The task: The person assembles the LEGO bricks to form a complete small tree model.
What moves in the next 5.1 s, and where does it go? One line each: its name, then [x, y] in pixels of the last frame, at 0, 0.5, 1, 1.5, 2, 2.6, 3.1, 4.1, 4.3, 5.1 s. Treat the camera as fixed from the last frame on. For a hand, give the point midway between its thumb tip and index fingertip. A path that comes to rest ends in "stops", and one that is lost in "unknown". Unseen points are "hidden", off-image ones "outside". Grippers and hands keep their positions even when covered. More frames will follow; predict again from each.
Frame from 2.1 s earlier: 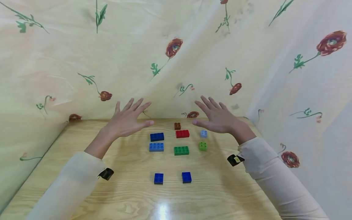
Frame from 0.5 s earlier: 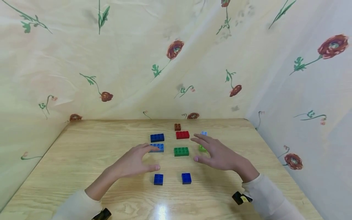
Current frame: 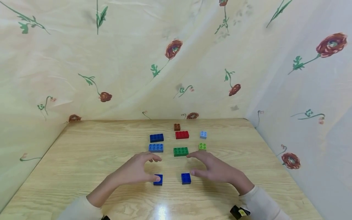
blue square LEGO brick: [158, 180] [158, 180] [158, 180] [159, 177] [163, 172] stops
blue square LEGO brick: [186, 178] [186, 178] [185, 179] [185, 178] [179, 173] [168, 165] [166, 165] stops
left hand: [167, 169] [164, 175] [163, 181] [164, 178] [168, 173] [170, 169] stops
right hand: [195, 163] [192, 171] [192, 179] [192, 179] [187, 173] [176, 166] [174, 166] stops

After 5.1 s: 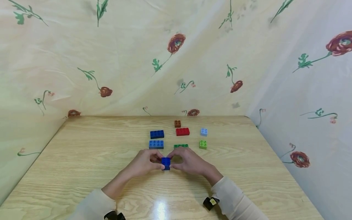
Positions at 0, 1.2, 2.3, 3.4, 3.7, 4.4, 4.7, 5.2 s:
lime green square LEGO brick: [202, 144] hidden [203, 144] [189, 144] [181, 149] [167, 157] stops
right hand: [174, 163] [192, 149] [211, 144] [197, 144] [188, 150] [175, 159] stops

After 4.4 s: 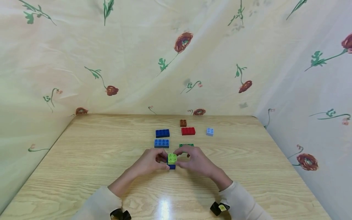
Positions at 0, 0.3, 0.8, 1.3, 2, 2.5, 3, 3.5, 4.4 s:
left hand: [175, 164] [175, 165] [176, 163] [175, 159] [175, 160] [174, 160] [175, 160] [175, 160] [173, 141]

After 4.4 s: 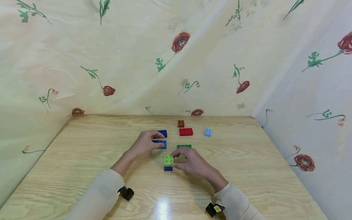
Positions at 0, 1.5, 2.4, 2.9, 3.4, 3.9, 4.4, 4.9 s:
light blue long LEGO brick: [159, 144] [156, 146] [159, 155] stops
left hand: [170, 142] [166, 146] [170, 155] [171, 157] [171, 157] [171, 156] [166, 156] [166, 156]
right hand: [176, 161] [176, 162] [176, 159] [177, 159] [177, 159] [176, 159] [176, 159] [181, 153]

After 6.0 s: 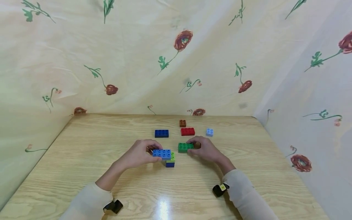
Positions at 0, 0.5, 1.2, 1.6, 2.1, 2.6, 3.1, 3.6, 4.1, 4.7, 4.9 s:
green long LEGO brick: [186, 147] [183, 147] [180, 152] stops
right hand: [193, 148] [190, 148] [185, 154] [185, 154] [184, 154] [184, 154] [183, 154] [184, 153] [189, 149] [199, 131] [199, 128]

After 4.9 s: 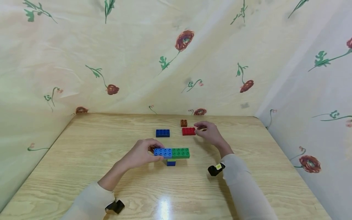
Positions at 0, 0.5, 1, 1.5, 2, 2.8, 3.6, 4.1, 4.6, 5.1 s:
red long LEGO brick: [189, 131] [189, 131] [186, 133] [178, 134] [171, 145] [168, 151] stops
right hand: [200, 129] [198, 130] [196, 134] [189, 135] [183, 146] [179, 152] stops

